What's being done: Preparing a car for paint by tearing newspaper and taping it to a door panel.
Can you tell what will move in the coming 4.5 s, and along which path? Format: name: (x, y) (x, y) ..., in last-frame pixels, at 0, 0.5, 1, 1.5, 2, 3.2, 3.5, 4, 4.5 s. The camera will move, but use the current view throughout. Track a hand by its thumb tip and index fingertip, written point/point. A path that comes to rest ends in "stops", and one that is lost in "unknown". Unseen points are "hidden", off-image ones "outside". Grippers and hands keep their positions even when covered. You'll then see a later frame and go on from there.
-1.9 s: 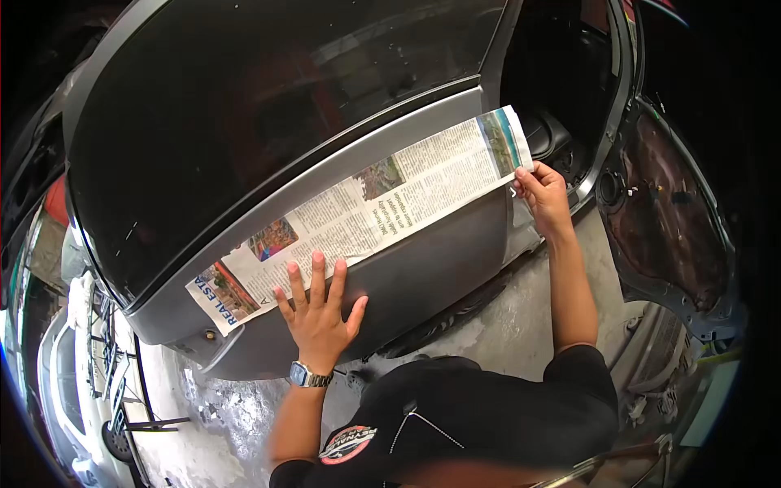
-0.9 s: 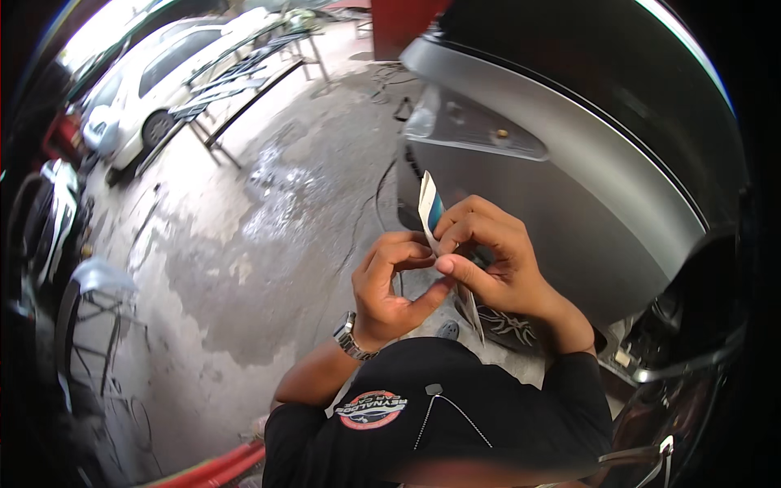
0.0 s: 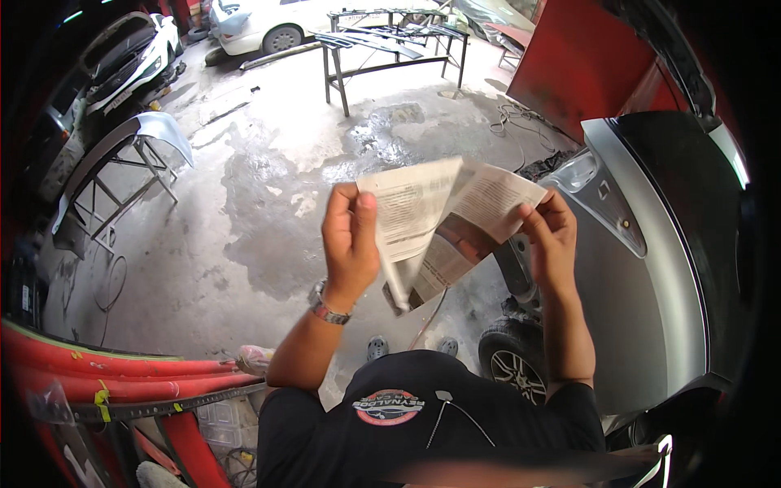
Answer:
newspaper strip with colour photos: (439, 232) (401, 220) (417, 261) (446, 270) (457, 245) (480, 206) (504, 218) (502, 212) (519, 215)
newspaper piece with black-and-white photo: hidden hidden hidden hidden hidden hidden (435, 179) (452, 190) (442, 193)
left hand: (369, 198)/(375, 196) (389, 133)/(376, 129) (439, 174)/(432, 156) (469, 180)/(466, 173) (480, 145)/(465, 141) (398, 119)/(399, 134) (402, 127)/(401, 136) (433, 172)/(429, 176) (406, 163)/(413, 176)
right hand: (523, 206)/(522, 205) (458, 165)/(462, 159) (452, 176)/(460, 169) (493, 197)/(506, 198) (529, 185)/(530, 176) (543, 164)/(542, 165) (545, 174)/(541, 169) (528, 196)/(517, 186) (554, 203)/(543, 198)

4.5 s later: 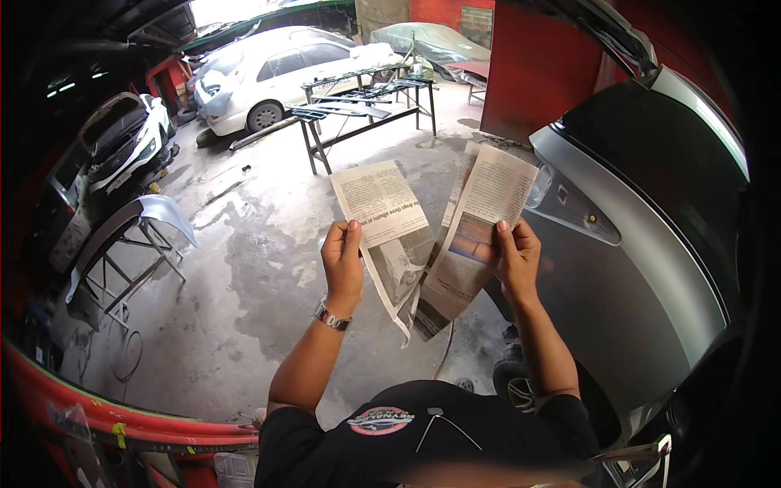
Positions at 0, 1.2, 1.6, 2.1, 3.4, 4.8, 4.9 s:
newspaper strip with colour photos: (470, 244) (477, 247) (464, 232) (392, 276) (304, 382) (232, 326) (230, 322)
newspaper piece with black-and-white photo: (390, 242) (406, 264) (386, 270) (326, 299) (290, 448) hidden hidden
left hand: (354, 222)/(363, 232) (386, 256)/(386, 248) (367, 257)/(369, 256) (309, 298)/(310, 303) (270, 456)/(265, 451) unknown
right hand: (500, 223)/(490, 222) (505, 226)/(502, 213) (488, 212)/(484, 200) (400, 253)/(390, 256) (283, 335)/(274, 337) (203, 292)/(206, 295) (203, 292)/(205, 296)

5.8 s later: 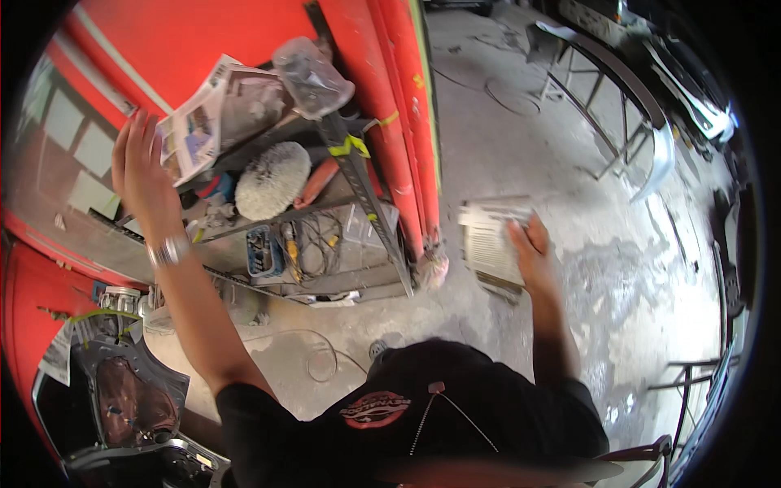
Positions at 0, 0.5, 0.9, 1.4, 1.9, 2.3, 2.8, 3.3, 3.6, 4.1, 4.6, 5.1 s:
newspaper strip with colour photos: (494, 242) (363, 313) (284, 330) (270, 404) (268, 408) (264, 408) (256, 401) (256, 399) (255, 405) (260, 415) (255, 394) (243, 395)
left hand: (138, 138)/(145, 124) (301, 295)/(333, 276) (293, 353)/(300, 332) (287, 430)/(276, 417) (288, 434)/(265, 427) (260, 430)/(272, 416) (245, 407)/(225, 400) (247, 405)/(235, 404) (243, 403)/(238, 403) (251, 407)/(247, 405) (282, 393)/(268, 383) (279, 393)/(229, 382)
right hand: (509, 225)/(502, 220) (411, 328)/(392, 321) (340, 359)/(327, 316) (287, 427)/(261, 398) (281, 440)/(252, 396) (274, 417)/(262, 387) (265, 395)/(270, 386) (266, 395)/(269, 383) (256, 405)/(249, 379) (232, 401)/(232, 391) (211, 397)/(213, 384) (201, 392)/(199, 376)

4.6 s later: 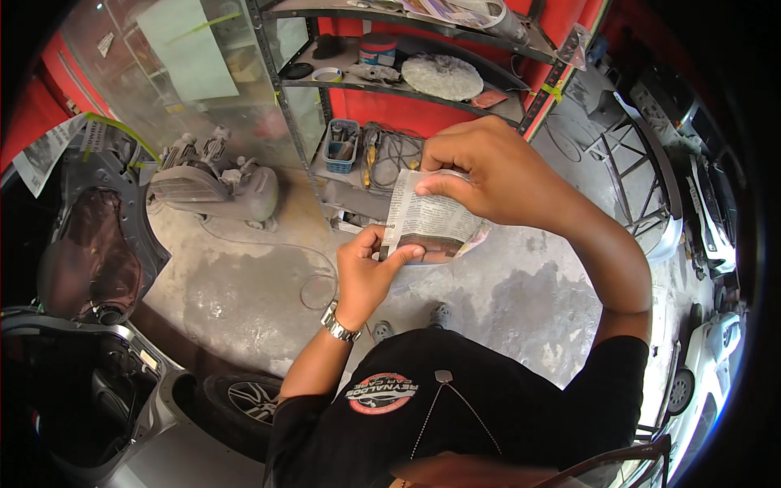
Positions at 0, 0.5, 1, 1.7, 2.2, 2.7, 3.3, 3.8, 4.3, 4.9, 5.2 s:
newspaper strip with colour photos: (427, 226) (440, 212) (450, 205) (478, 243) (570, 268) (631, 289) (662, 279) (668, 259) (672, 250) (678, 274) (680, 278)
left hand: (411, 252)/(398, 236) (424, 245)/(381, 207) (405, 237)/(394, 233) (426, 250)/(420, 242) (521, 255)/(516, 253) (615, 278)/(610, 277) (645, 268)/(642, 269) (658, 254)/(655, 252) (663, 248)/(656, 251) (663, 275)/(658, 279) (666, 279)/(661, 283)
right hand: (427, 189)/(442, 173) (445, 168)/(461, 148) (468, 154)/(489, 137) (516, 194)/(531, 184) (616, 246)/(619, 241) (628, 294)/(629, 285) (671, 288)/(668, 282) (673, 265)/(672, 272) (683, 247)/(680, 246) (692, 261)/(691, 255) (694, 260)/(693, 259)

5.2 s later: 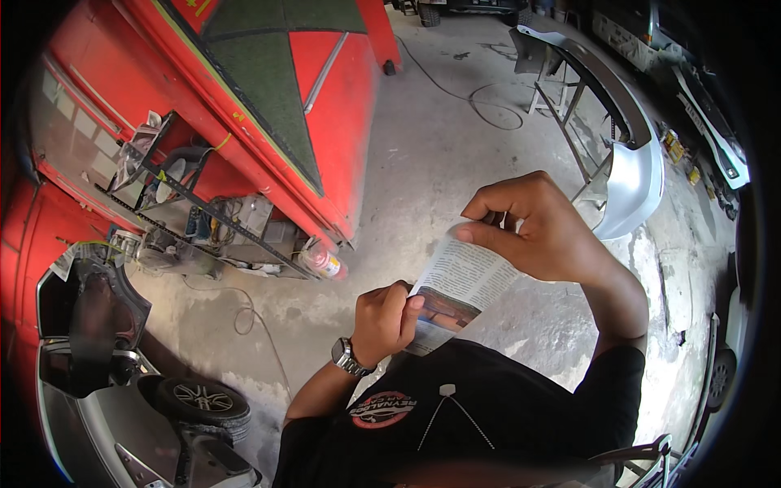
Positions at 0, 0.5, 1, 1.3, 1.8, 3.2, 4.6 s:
newspaper strip with colour photos: (454, 290) (455, 287) (436, 290) (439, 285) (477, 256) (490, 249) (470, 267)
left hand: (420, 296)/(403, 306) (435, 280)/(424, 237) (415, 276)/(411, 238) (416, 275)/(405, 235) (401, 286)/(395, 254) (337, 281)/(321, 255) (324, 270)/(324, 283)
right hand: (467, 236)/(476, 231) (465, 227)/(476, 226) (448, 237)/(461, 233) (448, 227)/(459, 226) (549, 175)/(552, 181) (676, 191)/(670, 203) (644, 207)/(634, 209)

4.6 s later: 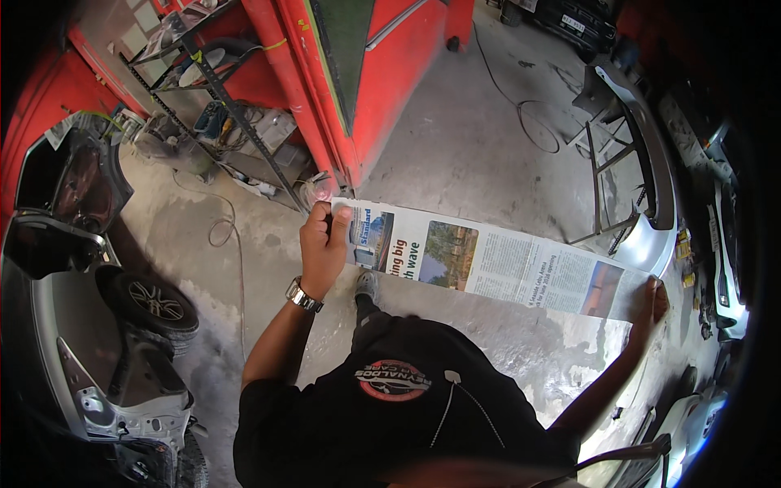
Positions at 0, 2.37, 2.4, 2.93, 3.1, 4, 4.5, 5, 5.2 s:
newspaper strip with colour photos: (494, 262) (409, 247) (407, 246) (396, 237) (407, 251) (439, 255) (433, 251) (437, 242) (434, 240)
left hand: (347, 208)/(340, 222) (417, 206)/(397, 199) (415, 203)/(394, 195) (403, 189)/(379, 173) (421, 209)/(393, 193) (400, 237)/(385, 219) (387, 225)/(377, 217) (394, 222)/(387, 193) (404, 231)/(399, 215)
right hand: (652, 281)/(642, 278) (418, 244)/(419, 230) (416, 239)/(417, 232) (421, 205)/(415, 206) (427, 200)/(425, 202) (495, 202)/(490, 203) (502, 206)/(494, 208) (498, 201)/(493, 207) (496, 196)/(490, 203)

